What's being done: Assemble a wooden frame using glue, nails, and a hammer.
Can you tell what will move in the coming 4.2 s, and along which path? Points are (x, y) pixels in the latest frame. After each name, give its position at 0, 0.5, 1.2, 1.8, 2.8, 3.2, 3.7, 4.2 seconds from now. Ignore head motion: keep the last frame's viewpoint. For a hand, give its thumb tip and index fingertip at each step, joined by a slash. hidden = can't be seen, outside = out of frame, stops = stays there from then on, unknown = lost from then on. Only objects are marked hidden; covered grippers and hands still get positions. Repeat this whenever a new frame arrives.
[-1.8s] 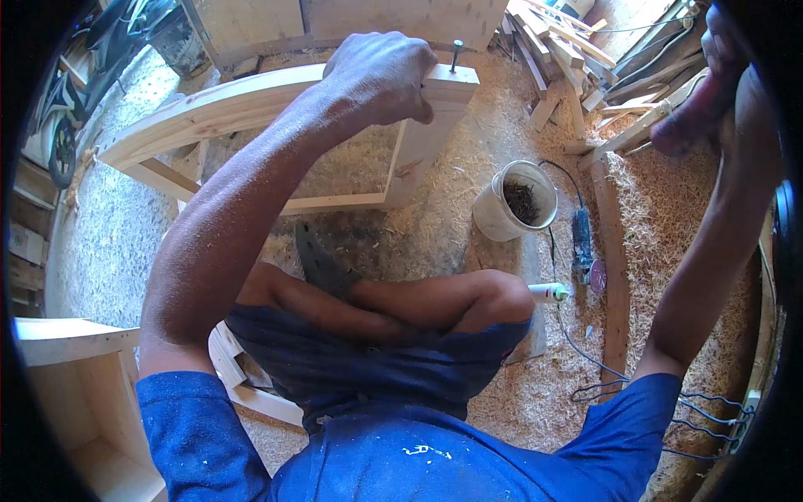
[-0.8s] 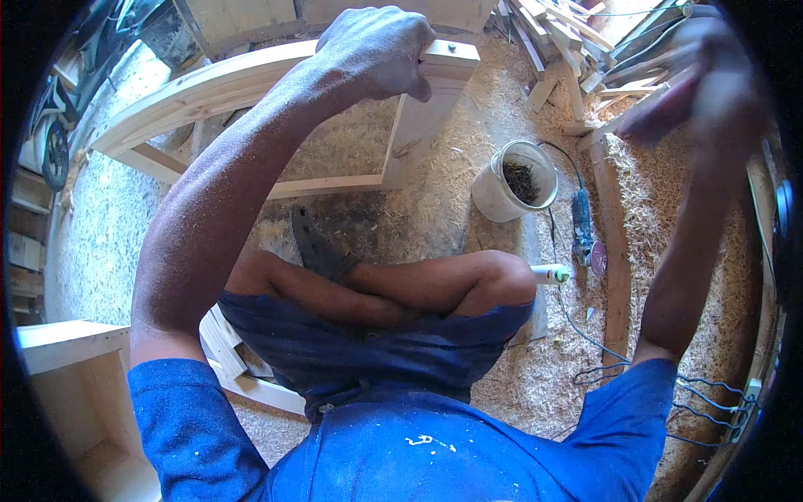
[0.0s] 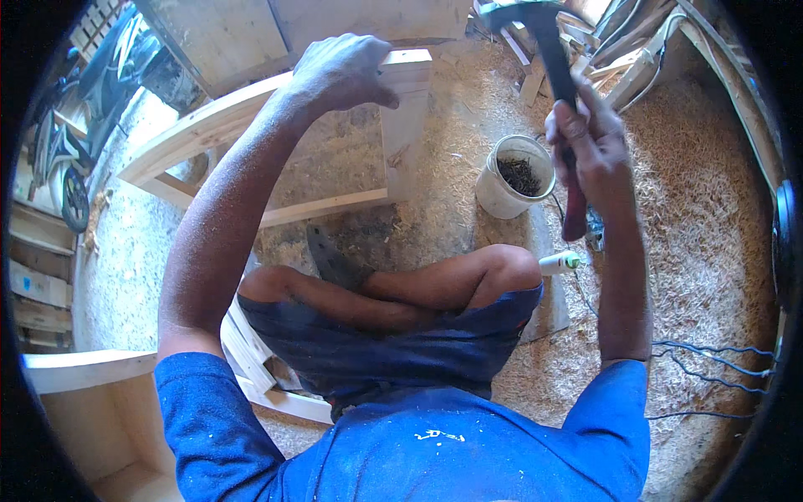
wooden frame: (245, 113) (230, 113) (222, 127) (227, 124) (336, 81) (355, 92) (349, 89) (338, 88)
claw hammer with red handle: (561, 88) (500, 128) (490, 151) (462, 93) (448, 221) (457, 237) stops
left hand: (390, 100)/(375, 67) (384, 97)/(359, 60) (379, 105)/(357, 72) (373, 113)/(349, 89) (364, 98)/(339, 57) (358, 108)/(329, 64) (354, 105)/(326, 61) (364, 110)/(336, 70)
right hand: (556, 112)/(552, 78) (499, 130)/(492, 124) (489, 152)/(482, 139) (457, 94)/(447, 96) (446, 225)/(454, 228) (528, 165)/(527, 163) (518, 185)/(520, 182) (528, 172)/(533, 170)

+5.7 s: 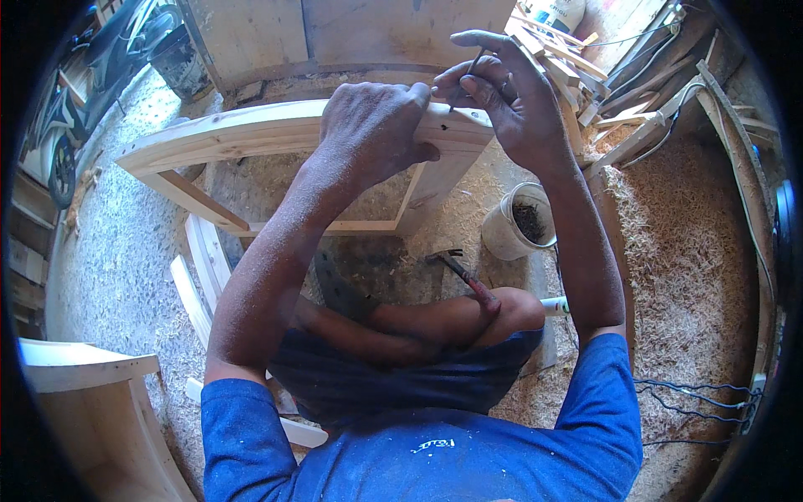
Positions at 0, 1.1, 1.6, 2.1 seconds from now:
wooden frame: (289, 132) (283, 118) (289, 115) (287, 112)
claw hammer with red handle: (467, 277) (476, 261) (725, 177) (736, 149)
steel nail: (472, 69) (470, 86) stops
left hand: (428, 152)/(416, 101) (434, 144)/(405, 106) (448, 146)/(416, 101) (445, 143)/(414, 98)
right hand: (467, 81)/(454, 42) (469, 273)/(476, 266) (731, 120)/(727, 97) (722, 122)/(710, 123)

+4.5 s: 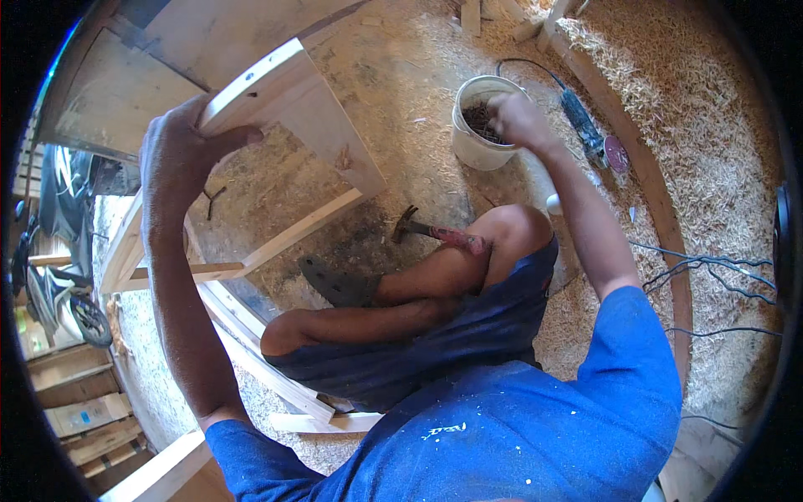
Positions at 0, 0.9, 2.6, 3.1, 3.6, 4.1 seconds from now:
wooden frame: (238, 113) (141, 170) (129, 291) stops
claw hammer with red handle: (435, 232) (435, 232) hidden hidden hidden (467, 58)
long steel nail: hidden (457, 44) (318, 55) (308, 45) (343, 43) (309, 56)
left hand: (254, 132)/(223, 112) (276, 53)/(248, 33) (303, 79)/(291, 80) (300, 70)/(286, 72) (325, 61)/(310, 61) (303, 70)/(289, 78)
right hand: (493, 124)/(490, 121) (475, 41)/(478, 36) unknown

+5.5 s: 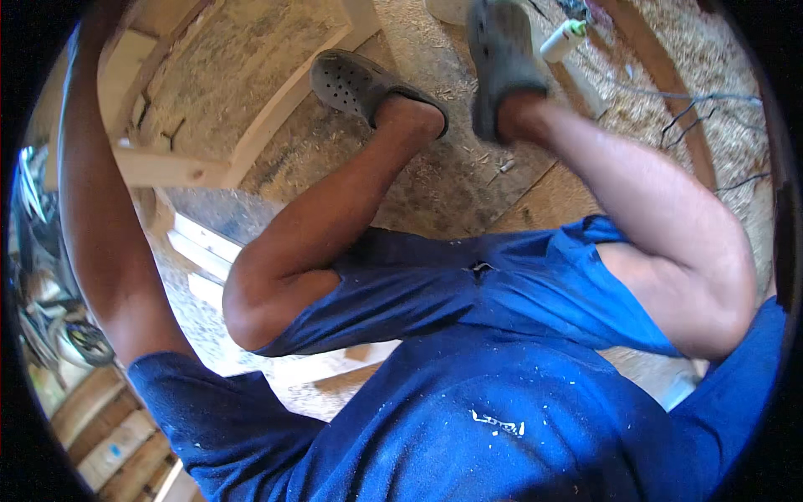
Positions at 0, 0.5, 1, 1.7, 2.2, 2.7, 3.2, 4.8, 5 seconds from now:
wooden frame: (188, 163) outside outside outside (115, 7) stops
long steel nail: hidden hidden hidden hidden (59, 150) (81, 152) (72, 151) (72, 191) hidden

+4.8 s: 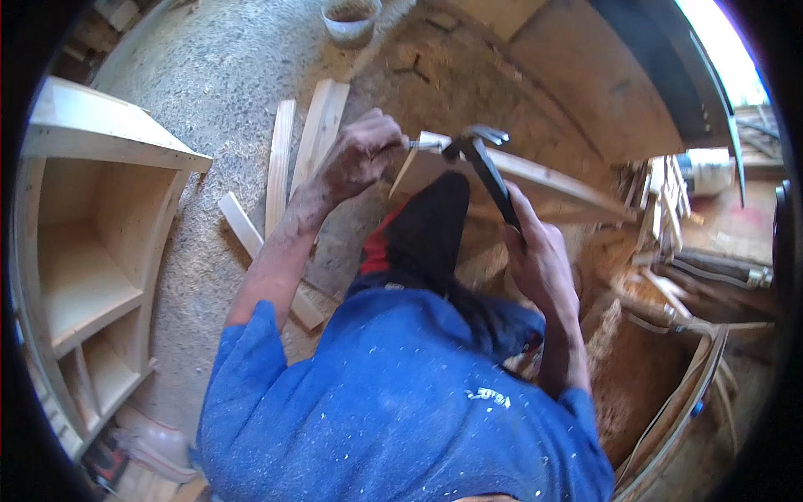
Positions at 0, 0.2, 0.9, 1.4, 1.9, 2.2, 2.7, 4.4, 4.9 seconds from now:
wooden frame: (521, 178) (521, 178) (532, 125) (641, 61) (552, 160) (584, 196) (619, 184) stops
claw hammer with red handle: (499, 195) (624, 166) (616, 159) (652, 280) (586, 319) (577, 314) (578, 299) (642, 251) (628, 292)
long steel nail: (424, 146) hidden hidden hidden hidden (554, 121) (598, 178) (599, 189) (610, 187)
left hand: (408, 154)/(401, 151) (387, 120)/(381, 122) (389, 163)/(376, 161) (553, 48)/(511, 18) (531, 153)/(519, 129) (543, 139)/(547, 131) (589, 175)/(586, 169) (587, 191)/(588, 188) (601, 188)/(599, 184)
right hand: (523, 227)/(527, 187) (569, 191)/(590, 153) (594, 173)/(605, 160) (652, 261)/(660, 262) (574, 311)/(580, 304) (567, 311)/(557, 309) (575, 301)/(559, 297) (643, 275)/(651, 263) (619, 300)/(631, 286)

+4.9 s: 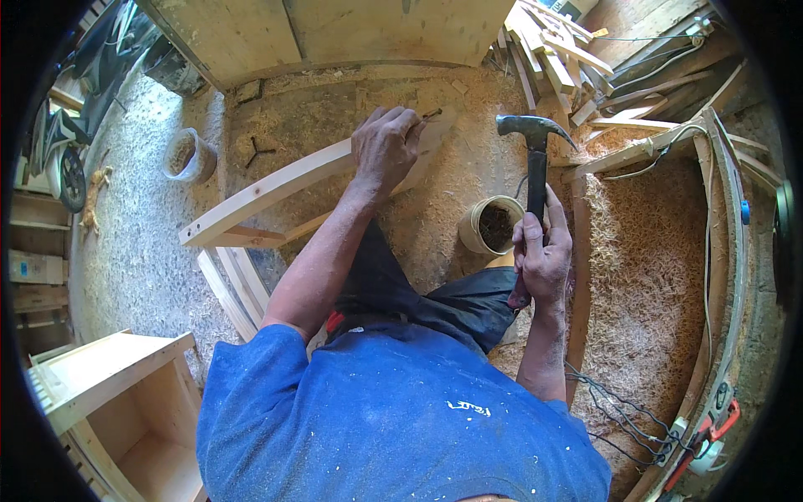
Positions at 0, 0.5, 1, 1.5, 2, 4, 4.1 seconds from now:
wooden frame: (320, 167) (320, 167) (320, 167) (357, 174) (394, 156) (308, 202) (308, 202)
claw hammer with red handle: (536, 195) (750, 227) (579, 200) (543, 279) (555, 273) (552, 170) (529, 193)
long steel nail: (430, 114) (431, 113) (415, 113) hidden hidden (257, 226) (260, 216)
left hand: (422, 126)/(417, 123) (419, 126)/(416, 123) (405, 118)/(404, 115) (373, 144)/(355, 116) (398, 145)/(375, 123) (252, 238)/(247, 239) (256, 228)/(250, 228)

